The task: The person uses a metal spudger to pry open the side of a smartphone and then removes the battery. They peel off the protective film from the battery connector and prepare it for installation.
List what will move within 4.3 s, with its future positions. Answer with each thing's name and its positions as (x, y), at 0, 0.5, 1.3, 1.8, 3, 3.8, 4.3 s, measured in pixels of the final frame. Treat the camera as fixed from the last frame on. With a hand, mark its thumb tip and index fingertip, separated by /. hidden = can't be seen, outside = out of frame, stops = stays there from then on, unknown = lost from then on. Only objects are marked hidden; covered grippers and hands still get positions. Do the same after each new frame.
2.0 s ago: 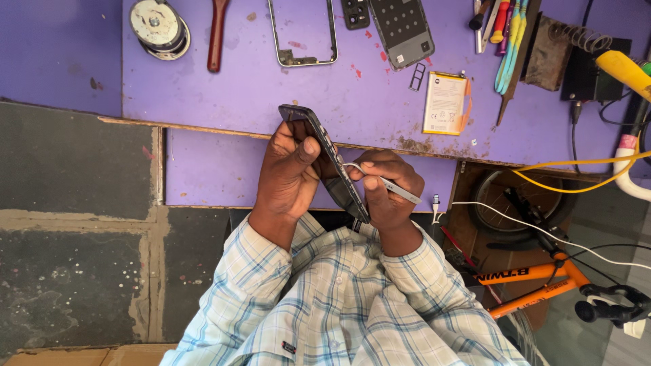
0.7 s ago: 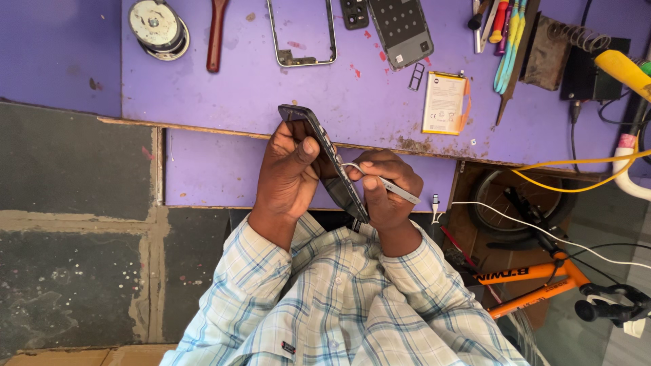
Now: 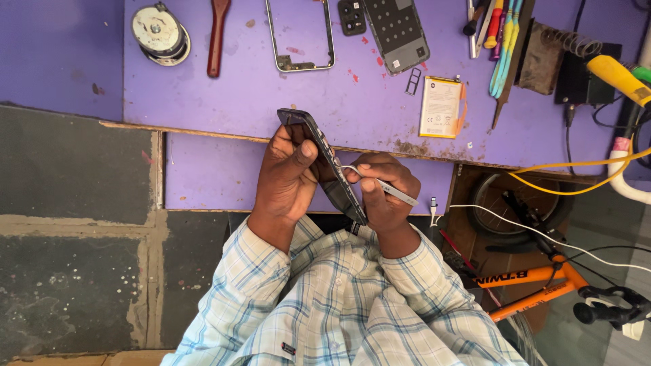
curved metal tweezers: (382, 184) (381, 184) (382, 184) hidden (382, 183) (383, 193) (393, 198)

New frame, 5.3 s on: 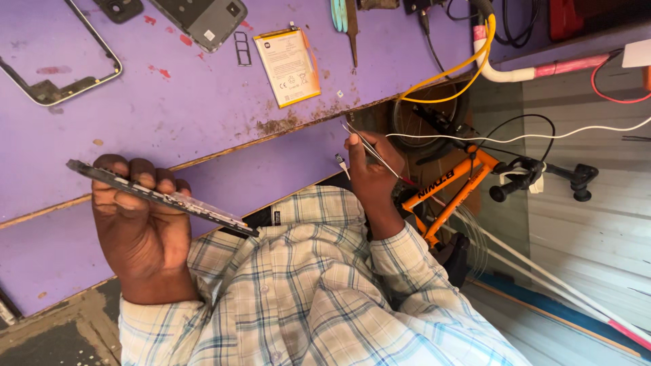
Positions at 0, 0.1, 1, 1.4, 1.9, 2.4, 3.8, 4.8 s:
curved metal tweezers: (372, 151) (372, 149) (368, 144) (362, 153) (373, 155) (364, 158) (345, 122) (329, 142)
right hand: (351, 136)/(353, 134) (352, 135)/(356, 132) (352, 124)/(353, 128) (350, 128)/(354, 138) (368, 139)/(376, 108) (420, 206)/(353, 115) (336, 134)/(336, 125) (314, 151)/(311, 143)

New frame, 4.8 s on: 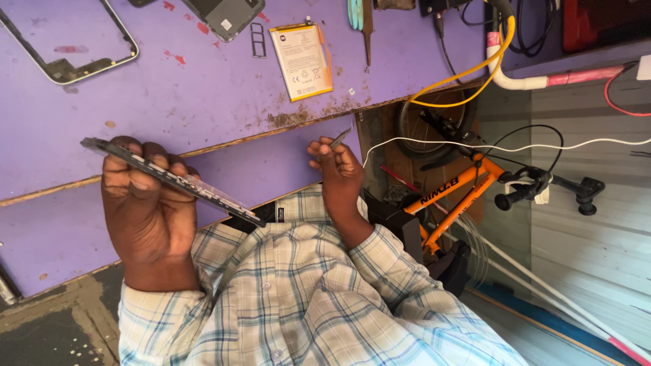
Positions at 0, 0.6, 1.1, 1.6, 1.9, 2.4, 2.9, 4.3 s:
black smartphone without back cover: (178, 183) (180, 185) (179, 189) (169, 204) (147, 219) (193, 214) (180, 212) (192, 204)
curved metal tweezers: (339, 140) (334, 142) (323, 130) (314, 169) (298, 198) (244, 220) (275, 190) (269, 234)
left hand: (142, 178)/(141, 168) (143, 181)/(138, 168) (141, 176)/(136, 152) (116, 192)/(128, 140) (78, 197)/(129, 129) (151, 182)/(176, 144) (151, 187)/(166, 143) (175, 182)/(174, 142)
right hand: (323, 148)/(320, 140) (322, 145)/(324, 135) (311, 152)/(314, 128) (347, 163)/(315, 164) (331, 204)/(286, 177) (244, 237)/(234, 207) (299, 186)/(269, 181) (240, 249)/(250, 209)

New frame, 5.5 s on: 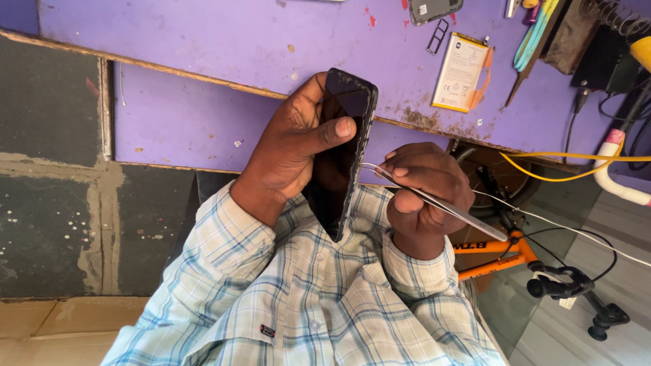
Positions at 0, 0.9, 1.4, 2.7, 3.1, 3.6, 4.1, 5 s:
curved metal tweezers: (432, 200) (434, 192) (437, 189) stops
right hand: (399, 206)/(406, 169) (406, 178)/(406, 163) (408, 180)/(407, 163) (406, 173)/(404, 158) stops

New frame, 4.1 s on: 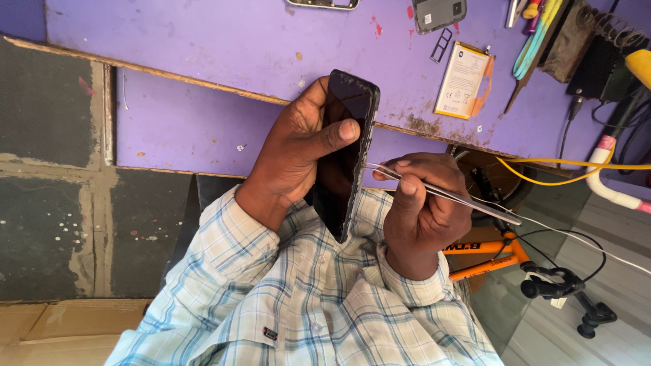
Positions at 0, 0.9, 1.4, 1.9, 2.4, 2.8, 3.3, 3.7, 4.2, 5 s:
black smartphone without back cover: (344, 155) (345, 154) (344, 154) (344, 154) (345, 154) (344, 153) (344, 153) (335, 182) (353, 170) (359, 168)
curved metal tweezers: (441, 192) (441, 192) (442, 191) (442, 192) (443, 191) (442, 191) (442, 192) (419, 193) (445, 189) (444, 195)
left hand: (356, 129)/(358, 87) (357, 129)/(357, 87) (357, 128)/(358, 88) (355, 128)/(358, 86) (357, 128)/(359, 86) (356, 128)/(360, 86) (354, 129)/(356, 90) (351, 131)/(355, 93) (371, 127)/(371, 61) (380, 128)/(380, 71)
right hand: (409, 176)/(407, 163) (409, 179)/(408, 165) (409, 177)/(408, 163) (407, 179)/(409, 163) (408, 179)/(410, 163) (409, 179)/(409, 162) (409, 180)/(408, 166) (389, 170)/(386, 167) (411, 172)/(413, 164) (414, 178)/(420, 169)

